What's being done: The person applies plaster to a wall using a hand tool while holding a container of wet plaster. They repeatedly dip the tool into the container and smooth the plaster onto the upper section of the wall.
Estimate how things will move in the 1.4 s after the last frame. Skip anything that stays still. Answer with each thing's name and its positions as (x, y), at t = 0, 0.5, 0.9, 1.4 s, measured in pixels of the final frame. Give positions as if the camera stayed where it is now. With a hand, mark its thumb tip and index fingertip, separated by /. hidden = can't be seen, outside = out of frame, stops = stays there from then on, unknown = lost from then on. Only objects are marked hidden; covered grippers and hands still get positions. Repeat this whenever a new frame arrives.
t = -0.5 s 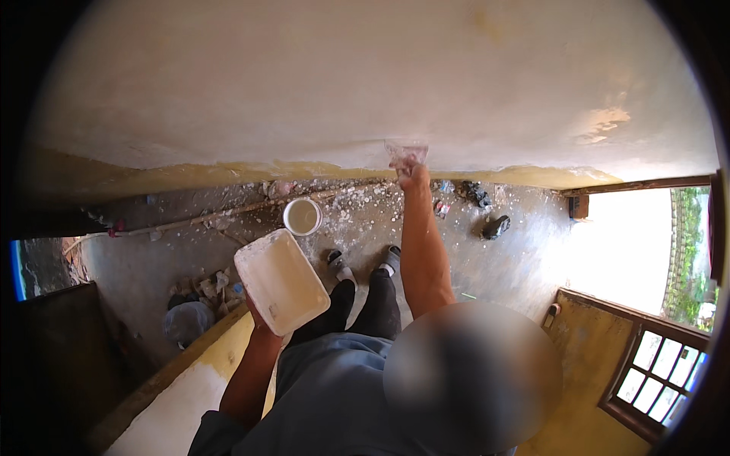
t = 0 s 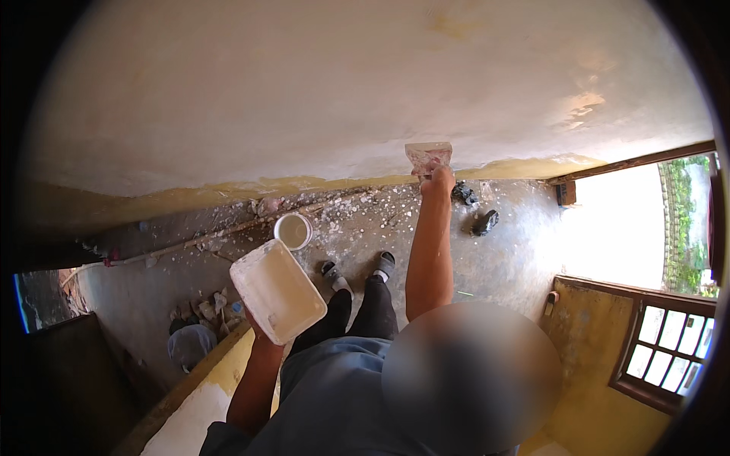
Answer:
plaster-covered wide scraper: (429, 157) (430, 126) (364, 206) (390, 162)
right hand: (429, 161)/(434, 152) (431, 126)/(445, 124) (378, 210)/(378, 206) (398, 178)/(400, 169)

